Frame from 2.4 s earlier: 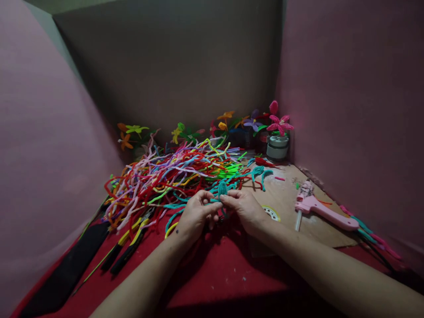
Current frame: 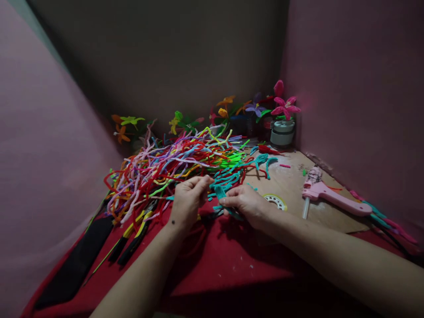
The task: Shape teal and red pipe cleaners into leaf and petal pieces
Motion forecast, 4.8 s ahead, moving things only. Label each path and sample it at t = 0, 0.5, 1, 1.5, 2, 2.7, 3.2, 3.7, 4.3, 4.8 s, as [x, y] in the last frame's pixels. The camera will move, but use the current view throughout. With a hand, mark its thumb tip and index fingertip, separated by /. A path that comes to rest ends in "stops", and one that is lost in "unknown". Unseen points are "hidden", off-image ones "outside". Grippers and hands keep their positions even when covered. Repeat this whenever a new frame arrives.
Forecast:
teal pipe cleaner leaf: [219, 193] [226, 185] [226, 187] [228, 184] [230, 183] [233, 181] [238, 176] [238, 175] [232, 181] [230, 185]
red and yellow handled scissors: [198, 224] [198, 224] [198, 224] [198, 224] [198, 224] [198, 224] [203, 224] [195, 223] [209, 212] [209, 212]
left hand: [212, 179]/[212, 187] [224, 191]/[220, 193] [222, 191]/[220, 195] [227, 192]/[222, 196] [225, 193]/[225, 198] [231, 197]/[223, 204] [201, 221]/[199, 220] [193, 232]/[195, 219] [211, 213]/[217, 200] [206, 213]/[214, 203]
right hand: [219, 201]/[226, 210] [223, 191]/[231, 192] [223, 194]/[232, 196] [225, 188]/[230, 191] [224, 188]/[227, 191] [227, 186]/[231, 189] [233, 180]/[240, 183] [233, 182]/[238, 182] [229, 194]/[233, 192] [227, 197]/[228, 195]

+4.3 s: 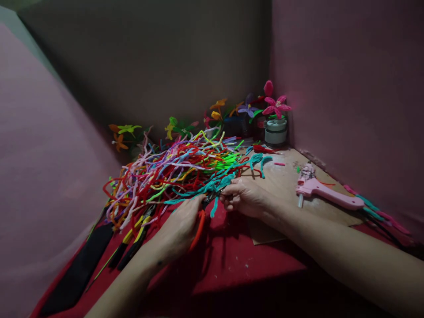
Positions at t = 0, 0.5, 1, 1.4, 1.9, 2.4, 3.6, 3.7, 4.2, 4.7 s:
teal pipe cleaner leaf: [225, 183] [223, 186] [225, 185] [223, 186] [228, 182] [224, 183] [226, 169] [238, 159] [257, 161] [257, 161]
red and yellow handled scissors: [201, 215] [203, 214] [189, 219] [194, 221] stops
left hand: [205, 215]/[212, 202] [202, 215]/[210, 205] [186, 216]/[188, 215] [198, 213]/[200, 210] [220, 201]/[219, 210] [213, 192]/[214, 191] [230, 174]/[224, 182] [243, 165]/[235, 172] [252, 155]/[246, 161] [208, 183]/[208, 184]
right hand: [222, 195]/[226, 193] [220, 198]/[221, 196] [220, 197]/[224, 197] [218, 197]/[224, 198] [220, 189]/[223, 192] [219, 193]/[219, 195] [205, 229]/[211, 230] [204, 236]/[212, 236] [205, 233]/[216, 233] [202, 245]/[214, 246]

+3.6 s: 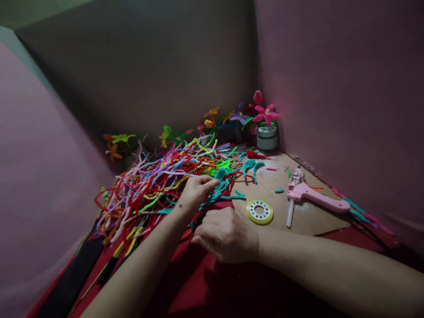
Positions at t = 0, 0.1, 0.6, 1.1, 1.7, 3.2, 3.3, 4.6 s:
teal pipe cleaner leaf: [219, 177] [231, 166] [249, 167] stops
teal pipe cleaner: hidden hidden hidden hidden [223, 198] [224, 184] [223, 184] [244, 160]
left hand: [222, 182]/[216, 190] [235, 172]/[228, 180] [244, 162]/[238, 168] [201, 191]/[202, 192] [190, 205]/[191, 209] [206, 204]/[204, 214] [204, 201]/[203, 211] [207, 198]/[206, 205]
right hand: [196, 239]/[202, 239] [195, 246]/[204, 246] [196, 244]/[208, 243] [195, 256]/[207, 257] [195, 264]/[208, 263] [244, 143]/[244, 152] [245, 142]/[244, 150] [216, 179]/[216, 181]

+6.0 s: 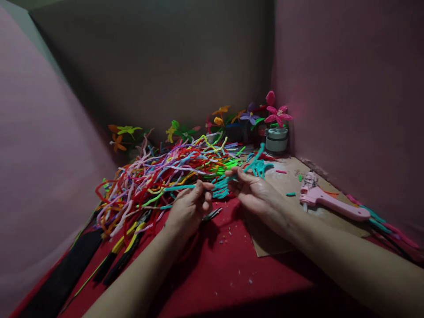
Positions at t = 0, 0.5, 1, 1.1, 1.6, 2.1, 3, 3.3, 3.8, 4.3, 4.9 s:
teal pipe cleaner: [250, 163] [240, 175] [236, 166] [230, 169] [213, 181] [214, 183] [215, 186] [199, 180] [202, 180] stops
teal pipe cleaner: [187, 186] [177, 186] [183, 188] [184, 181] [200, 168] [201, 170] [199, 179] [183, 176] [189, 174] [185, 176] [183, 187]
left hand: [204, 182]/[212, 187] [212, 188]/[215, 183] [216, 190]/[220, 189] [216, 190]/[219, 190] [222, 196]/[224, 192] [226, 200]/[228, 191] [227, 201]/[228, 203] [217, 191]/[215, 195] [218, 192]/[218, 197] [217, 191]/[216, 195] [218, 193]/[221, 194]
right hand: [237, 171]/[238, 170] [228, 178]/[228, 173] [225, 183]/[222, 180] [222, 189]/[218, 186] [221, 204]/[214, 211] [218, 201]/[216, 208] [223, 217]/[224, 224] [220, 197]/[215, 210] [219, 202]/[217, 205] [218, 200]/[218, 204] [219, 200]/[221, 197]

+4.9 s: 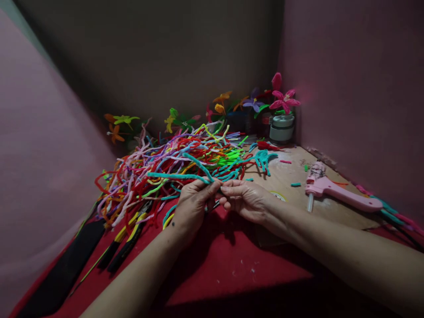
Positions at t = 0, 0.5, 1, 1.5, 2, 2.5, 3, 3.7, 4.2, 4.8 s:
teal pipe cleaner: [203, 169] [204, 167] [210, 170] [207, 175] [209, 176] [210, 175] [212, 178] [213, 183] [215, 191] [209, 208]
teal pipe cleaner: [182, 177] [182, 177] [187, 174] [193, 173] [194, 176] [194, 177] [197, 173] [199, 170] [196, 179] [208, 184]
left hand: [219, 184]/[223, 184] [220, 184]/[219, 188] [222, 186]/[213, 198] [220, 185]/[213, 196] [217, 184]/[213, 191] [218, 185]/[217, 194] [216, 189]/[222, 188] [214, 191]/[216, 192] [216, 194]/[219, 196] [217, 200]/[212, 207]
right hand: [220, 191]/[222, 187] [220, 193]/[225, 189] [217, 198]/[223, 203] [216, 197]/[221, 201] [218, 197]/[220, 201] [221, 196]/[222, 200] [222, 193]/[225, 194] [218, 196]/[222, 199] [220, 199]/[222, 202] [224, 205]/[222, 211]

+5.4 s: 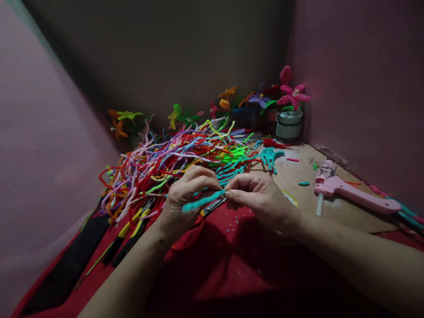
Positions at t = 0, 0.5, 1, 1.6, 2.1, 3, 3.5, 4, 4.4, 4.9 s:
teal pipe cleaner: [201, 203] [220, 176] [228, 178] [230, 197] [232, 201] [225, 195] [226, 198] [225, 194] stops
teal pipe cleaner: [211, 195] [203, 215] [222, 189] [222, 192] [223, 194] [236, 216] [217, 223] [240, 213] stops
left hand: [222, 195]/[223, 194] [225, 190]/[220, 198] [221, 191]/[218, 201] [224, 194]/[218, 205] [221, 193]/[218, 202] [224, 188]/[224, 191] [223, 187]/[223, 193] [222, 186]/[220, 192] [226, 187]/[223, 196] [224, 185]/[224, 191]
right hand: [226, 193]/[227, 200] [228, 195]/[226, 202] [232, 192]/[229, 199] [228, 191]/[227, 199] [227, 195]/[231, 205] [225, 197]/[224, 202] [221, 197]/[221, 204] [223, 201]/[224, 210] [222, 197]/[224, 208] [222, 202]/[222, 211]

